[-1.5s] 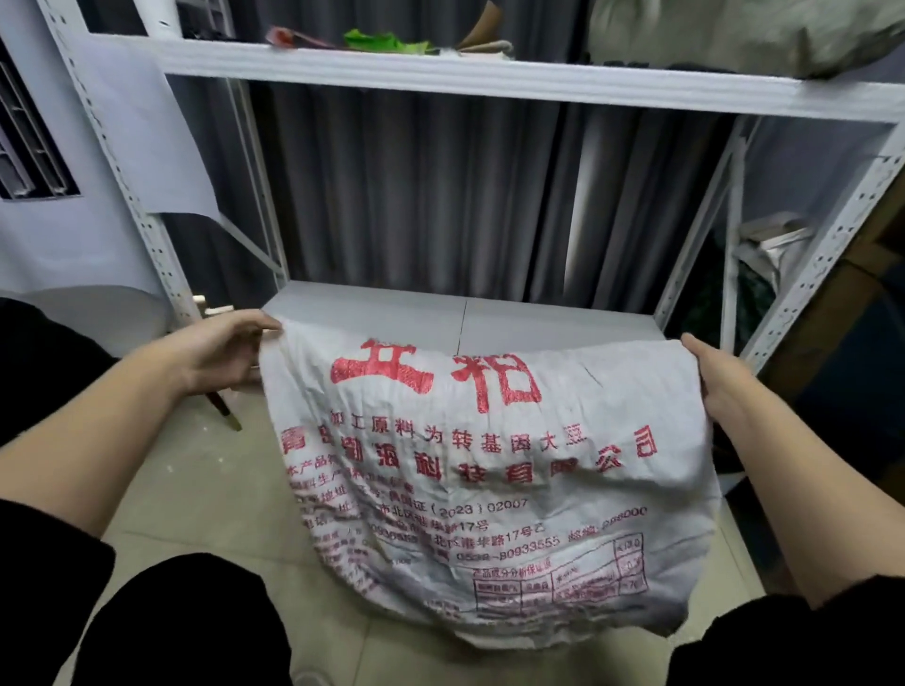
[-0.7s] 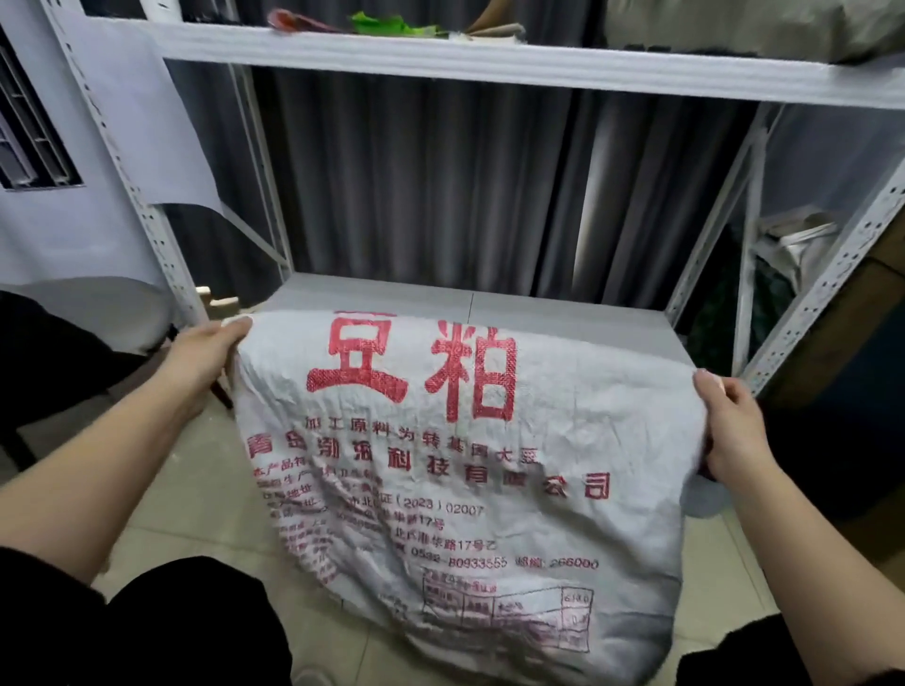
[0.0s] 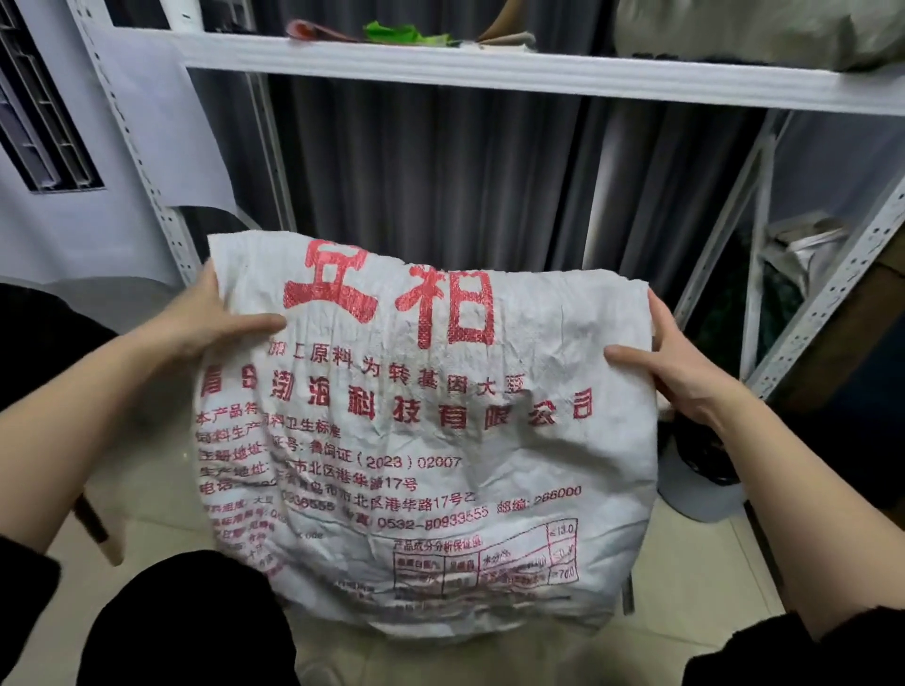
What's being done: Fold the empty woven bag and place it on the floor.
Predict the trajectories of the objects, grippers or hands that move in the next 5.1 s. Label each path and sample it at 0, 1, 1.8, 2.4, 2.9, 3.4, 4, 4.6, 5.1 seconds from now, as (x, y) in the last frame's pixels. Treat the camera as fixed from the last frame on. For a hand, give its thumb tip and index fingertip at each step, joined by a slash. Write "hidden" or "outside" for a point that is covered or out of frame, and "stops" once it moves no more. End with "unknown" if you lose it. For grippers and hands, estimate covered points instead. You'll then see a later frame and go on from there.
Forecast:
white printed woven bag: (428, 431) (448, 376) (349, 449) (371, 409) (383, 357) (416, 341) (480, 389) (473, 359) (515, 368)
left hand: (291, 320)/(255, 268) (275, 259)/(191, 235) (308, 286)/(324, 270) (232, 232)/(270, 226) unknown
right hand: (603, 352)/(626, 285) (608, 274)/(600, 267) (433, 336)/(407, 324) (572, 316)/(539, 311) (615, 304)/(591, 284) (591, 307)/(547, 293) (673, 289)/(675, 286) (658, 309)/(654, 302) (673, 281)/(671, 282)

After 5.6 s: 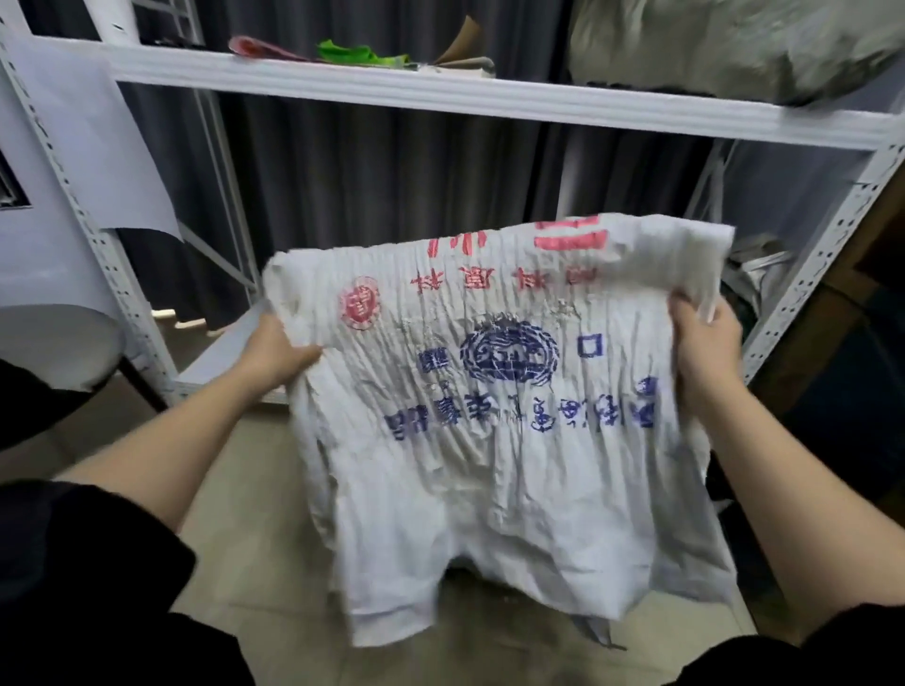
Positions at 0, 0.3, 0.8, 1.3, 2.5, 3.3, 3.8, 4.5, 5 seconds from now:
white printed woven bag: (502, 410) (481, 416) (464, 395) (434, 392) (408, 403) (465, 388) (472, 398) (475, 432) (438, 421)
left hand: (320, 347)/(292, 309) (259, 316)/(254, 317) (377, 261)/(365, 269) (418, 277)/(402, 266) (309, 221)/(332, 220) (398, 300)/(416, 323) (405, 299)/(389, 272) (385, 395)/(381, 385) (377, 348)/(367, 340)
right hand: (671, 295)/(669, 287) (660, 298)/(656, 297) (574, 288)/(583, 293) (448, 364)/(419, 328) (472, 342)/(470, 322) (544, 306)/(546, 292) (564, 308)/(582, 297) (554, 283)/(570, 286) (538, 322)/(545, 304)

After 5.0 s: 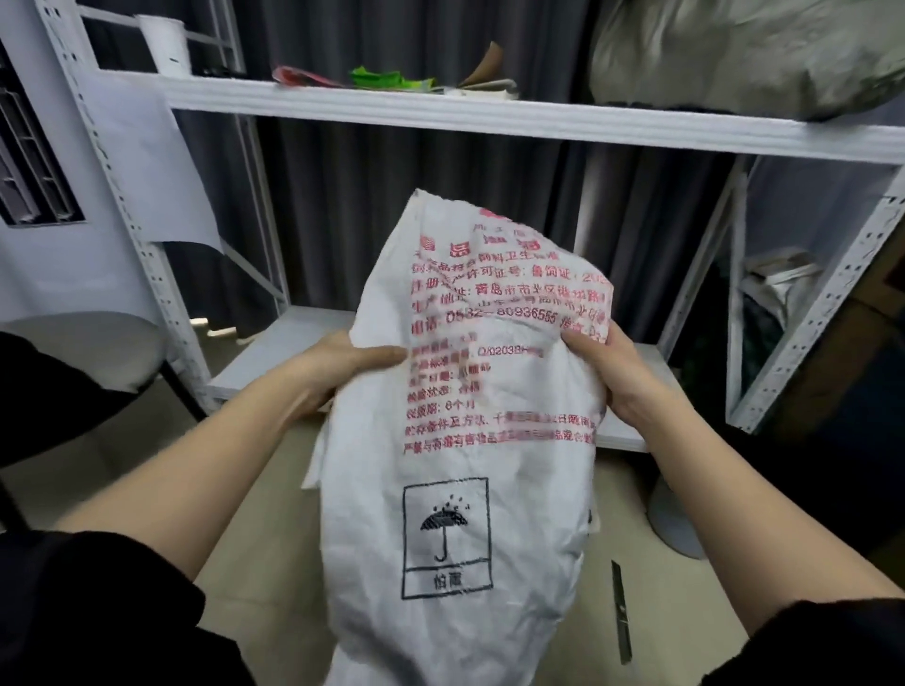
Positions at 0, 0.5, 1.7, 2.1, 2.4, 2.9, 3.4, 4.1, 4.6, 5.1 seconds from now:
white printed woven bag: (464, 424) (424, 461) (508, 366) (511, 389) (498, 392) (479, 395) (398, 353) (247, 403) (262, 469) (280, 482)
left hand: (409, 353)/(398, 346) (394, 286)/(377, 254) (453, 348)/(428, 288) (454, 342)/(384, 275) unknown
right hand: (561, 331)/(567, 314) (523, 326)/(554, 269) (597, 332)/(582, 338) unknown

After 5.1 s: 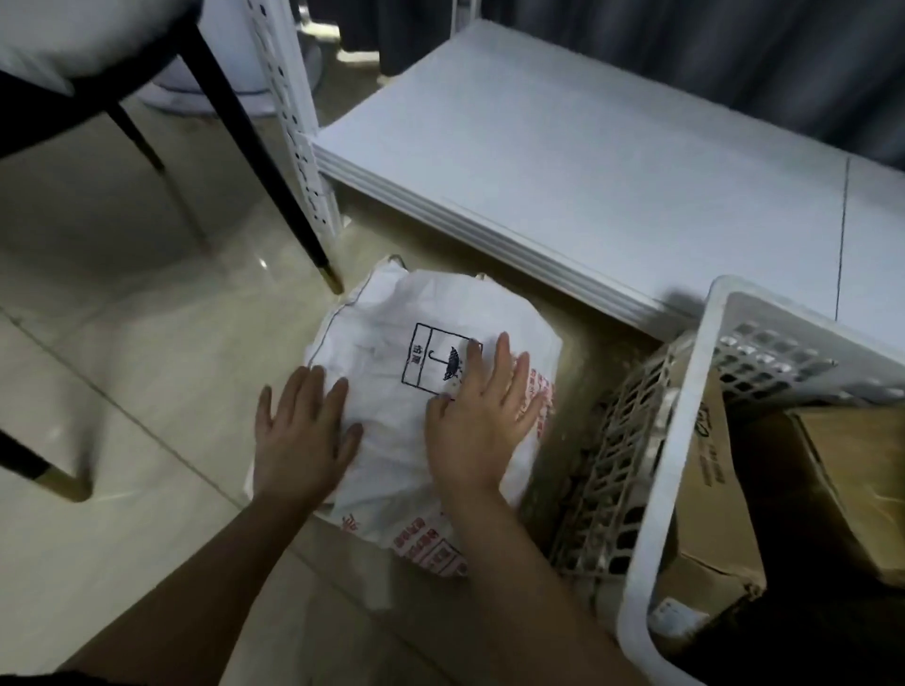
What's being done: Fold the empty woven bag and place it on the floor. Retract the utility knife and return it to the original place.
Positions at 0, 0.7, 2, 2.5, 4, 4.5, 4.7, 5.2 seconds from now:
white printed woven bag: (410, 410) (410, 424) (393, 380) stops
left hand: (358, 424)/(337, 394) (367, 495)/(338, 417) (402, 431)/(390, 393) unknown
right hand: (449, 392)/(479, 338) (418, 432)/(459, 391) (443, 518)/(422, 490) unknown

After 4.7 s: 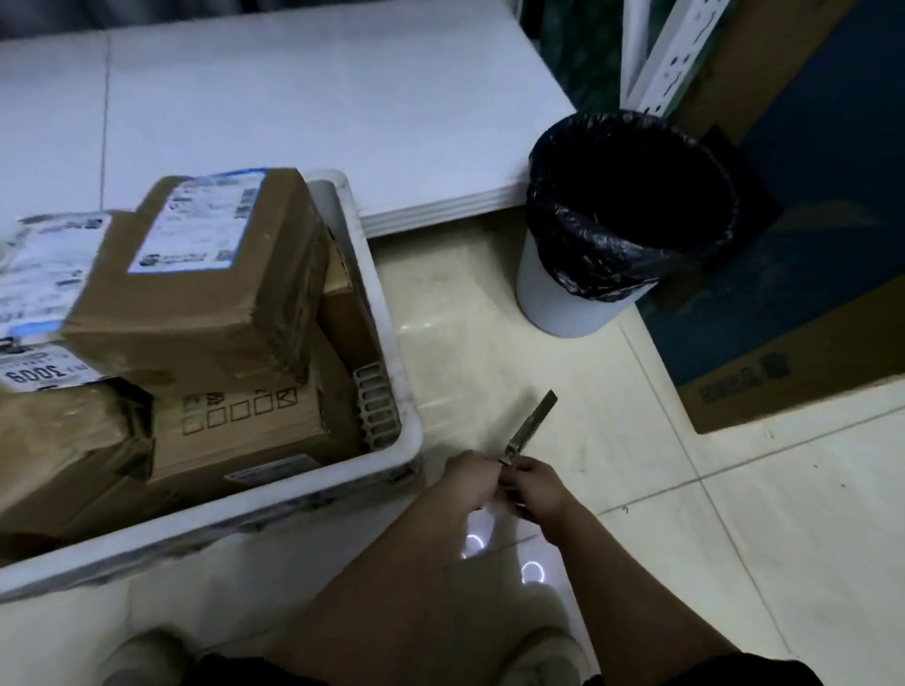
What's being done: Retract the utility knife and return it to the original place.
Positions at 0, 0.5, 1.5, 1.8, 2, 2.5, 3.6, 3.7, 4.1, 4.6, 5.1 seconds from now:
metal utility knife: (523, 436) (551, 314) hidden hidden hidden hidden hidden hidden hidden hidden (372, 137)
left hand: (498, 463)/(499, 472) (530, 421)/(540, 455) unknown
right hand: (492, 474)/(495, 477) (558, 281)/(463, 342) unknown

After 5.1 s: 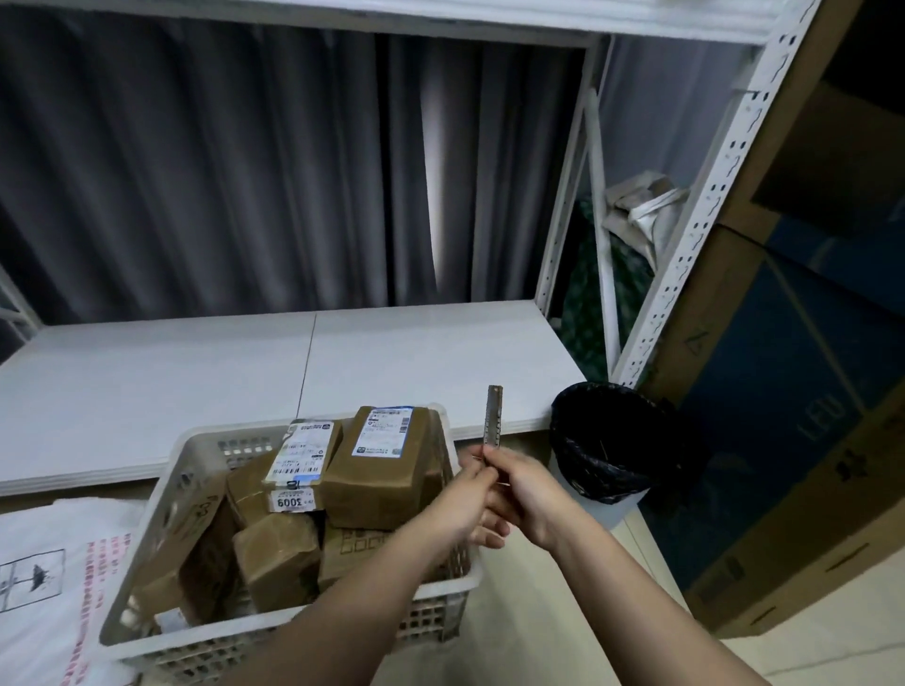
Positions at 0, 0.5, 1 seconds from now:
metal utility knife: (492, 427) (487, 400) (490, 403)
left hand: (496, 463)/(502, 464) (495, 418)/(487, 426) (485, 428)/(495, 431)
right hand: (480, 446)/(465, 453) (485, 412)/(487, 419) (491, 405)/(489, 410)

